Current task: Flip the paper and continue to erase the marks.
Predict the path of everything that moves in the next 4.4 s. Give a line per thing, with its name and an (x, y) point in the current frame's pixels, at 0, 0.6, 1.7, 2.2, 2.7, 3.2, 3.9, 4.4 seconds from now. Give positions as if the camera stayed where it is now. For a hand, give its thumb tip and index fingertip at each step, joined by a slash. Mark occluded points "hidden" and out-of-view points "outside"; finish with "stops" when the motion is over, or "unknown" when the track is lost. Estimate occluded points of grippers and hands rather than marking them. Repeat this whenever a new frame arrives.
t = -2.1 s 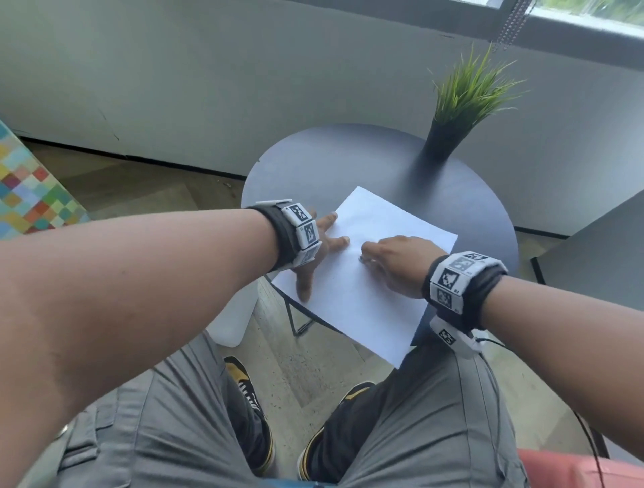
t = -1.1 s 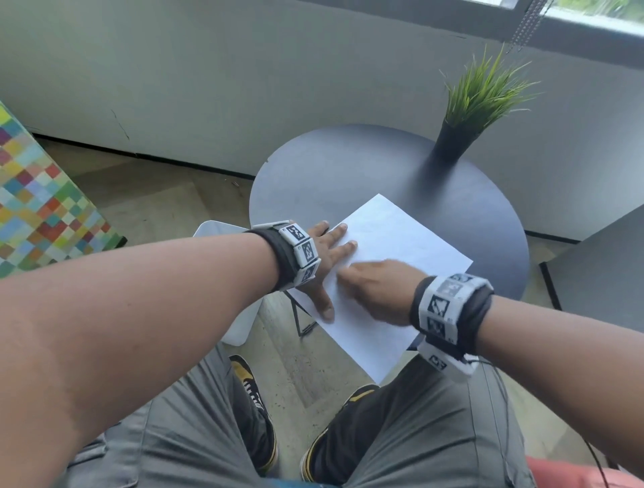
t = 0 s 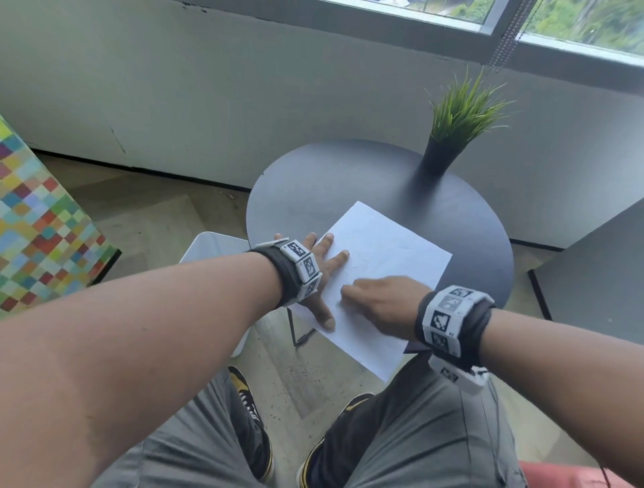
left hand: (334, 327)/(344, 248) (345, 309)/(344, 240) (341, 322)/(343, 243) (340, 322)/(343, 244) (341, 322)/(347, 247) (339, 324)/(347, 246) stops
right hand: (359, 306)/(355, 302) (384, 272)/(382, 272) (360, 278)/(353, 272) (361, 273)/(353, 264) (359, 286)/(351, 279) (359, 268)/(352, 261) (363, 278)/(355, 273) (354, 302)/(354, 300)

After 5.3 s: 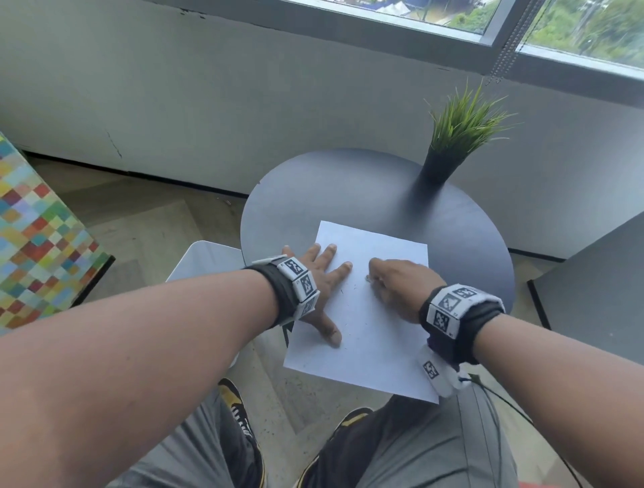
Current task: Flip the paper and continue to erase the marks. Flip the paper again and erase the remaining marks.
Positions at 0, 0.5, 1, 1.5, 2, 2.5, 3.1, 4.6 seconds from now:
white sheet of paper: (366, 306) (366, 304) (367, 305) (367, 301) (366, 302) (366, 302) (365, 304) (385, 190)
small white eraser: (369, 279) (363, 279) (357, 279) hidden hidden hidden (404, 277) (448, 293)
left hand: (340, 342)/(348, 259) (341, 342)/(348, 260) (341, 344)/(347, 260) (346, 342)/(347, 260) (346, 345)/(350, 261) (345, 349)/(349, 261) (341, 346)/(345, 264) (307, 198)/(308, 204)
right hand: (372, 280)/(379, 280) (348, 328)/(346, 324) (362, 282)/(357, 278) (356, 317)/(360, 314) (366, 352)/(366, 347) (361, 321)/(361, 319) (408, 276)/(416, 277) (450, 213)/(451, 223)

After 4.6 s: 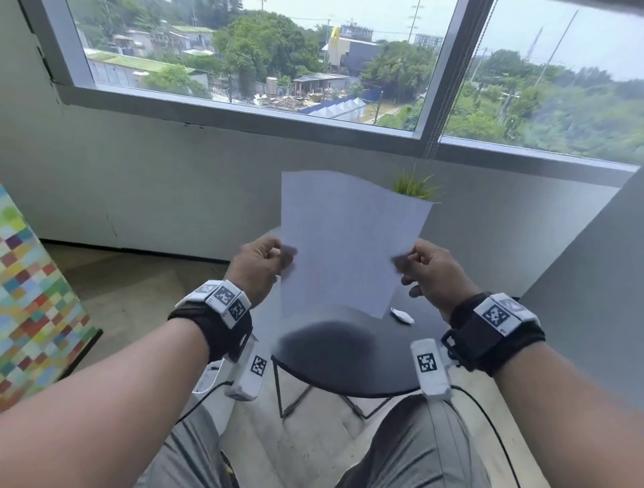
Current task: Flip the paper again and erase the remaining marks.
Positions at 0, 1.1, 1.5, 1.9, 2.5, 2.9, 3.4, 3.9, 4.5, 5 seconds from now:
white sheet of paper: (347, 244) (327, 317) (329, 320) stops
small white eraser: (401, 316) (395, 309) (328, 311) (325, 313) (320, 316) (317, 317) hidden hidden hidden hidden
left hand: (292, 255)/(293, 258) (297, 327)/(289, 287) (312, 333)/(308, 301) (307, 363)/(308, 303) (302, 362)/(313, 299) (304, 365)/(317, 301) (312, 367)/(324, 304) (315, 368)/(329, 305) (316, 368)/(334, 307) (319, 368)/(335, 306)
right hand: (393, 257)/(396, 264) (396, 309)/(404, 308) (334, 313)/(329, 312) (319, 337)/(312, 333) (325, 346)/(317, 345) (330, 319)/(322, 313) (332, 347)/(321, 346) (335, 347)/(323, 344) (343, 331)/(333, 326) (347, 329)/(340, 326)

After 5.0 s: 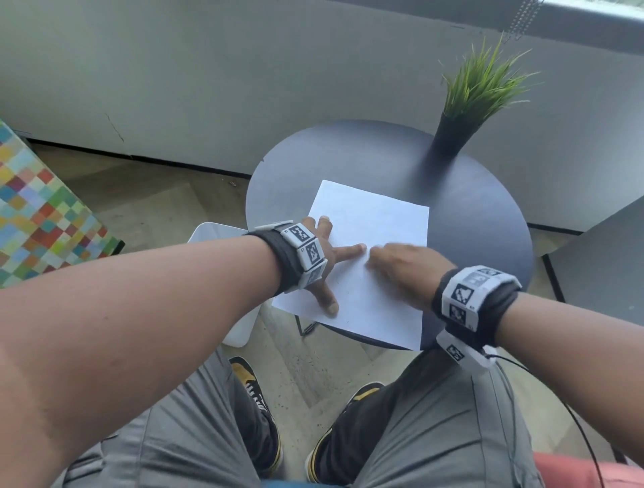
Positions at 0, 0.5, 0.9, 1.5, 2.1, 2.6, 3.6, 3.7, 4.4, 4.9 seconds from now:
white sheet of paper: (359, 262) (358, 261) (359, 262) (359, 262) (360, 264) (360, 286) (360, 300) stops
small white eraser: hidden hidden (362, 254) hidden hidden (390, 291) (364, 243) (365, 242) (371, 239) (376, 236)
left hand: (343, 313)/(367, 240) (340, 314)/(360, 235) (343, 313)/(364, 238) (347, 317)/(373, 243) (347, 319)/(369, 244) (336, 287)/(337, 241) (337, 308)/(346, 233) stops
right hand: (380, 269)/(371, 264) (345, 295)/(332, 291) (375, 256)/(367, 251) (391, 270)/(385, 269) (399, 272)/(391, 269) (388, 287)/(397, 287) (372, 245)/(366, 242) (360, 260)/(353, 258) (354, 262)/(342, 251) (386, 240)/(383, 239)

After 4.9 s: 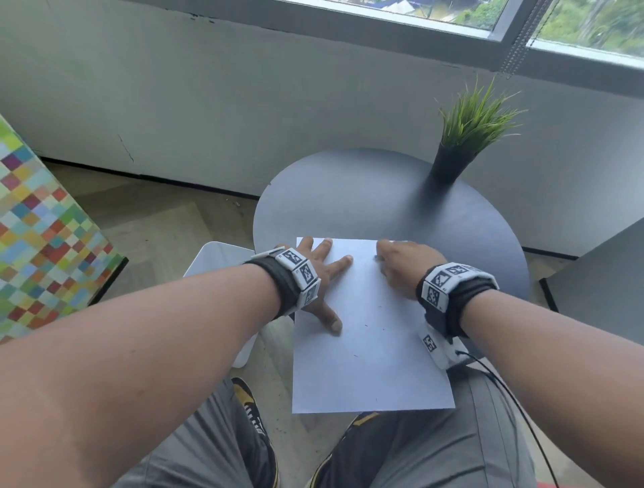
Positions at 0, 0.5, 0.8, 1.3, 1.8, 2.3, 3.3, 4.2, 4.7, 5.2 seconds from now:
white sheet of paper: (364, 322) (365, 323) (366, 323) (366, 323) (365, 323) (365, 324) (366, 233) (375, 222) (359, 224) (345, 283)
small white eraser: (378, 259) (375, 258) (374, 258) (370, 258) (386, 274) (402, 291) (442, 287) (442, 287) (442, 287) (427, 279)
left hand: (343, 330)/(351, 254) (344, 335)/(351, 253) (344, 334)/(350, 253) (344, 333)/(345, 252) (345, 333)/(343, 252) (343, 330)/(341, 265) (327, 224)/(340, 212) (321, 231)/(315, 222) (300, 233)/(291, 234) (294, 275)/(269, 262)
right hand: (388, 262)/(385, 261) (358, 316)/(354, 314) (354, 322)/(350, 318) (378, 258)/(379, 256) (353, 301)/(344, 298) (409, 291)/(406, 290) (446, 228)/(447, 216) (443, 217)/(439, 218) (456, 207)/(455, 207) (428, 280)/(434, 278)

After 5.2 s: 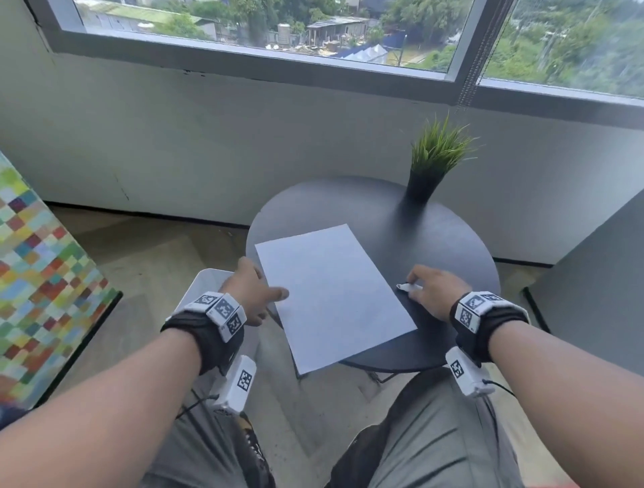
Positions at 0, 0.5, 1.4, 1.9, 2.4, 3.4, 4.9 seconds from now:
white sheet of paper: (331, 296) (341, 305) (340, 305) (340, 306) (340, 307) (341, 306) (335, 312)
small white eraser: (404, 288) (359, 278) hidden hidden hidden hidden (404, 280)
left hand: (284, 291)/(260, 281) (311, 323)/(305, 269) (328, 354)/(347, 281) (330, 354)/(348, 279) (329, 356)/(347, 280) (331, 356)/(360, 281) (338, 329)/(329, 275)
right hand: (407, 289)/(412, 287) (361, 280)/(354, 276) (350, 317)/(340, 316) (353, 321)/(347, 320) (336, 342)/(329, 343) (369, 312)/(360, 312) (406, 282)/(403, 283)

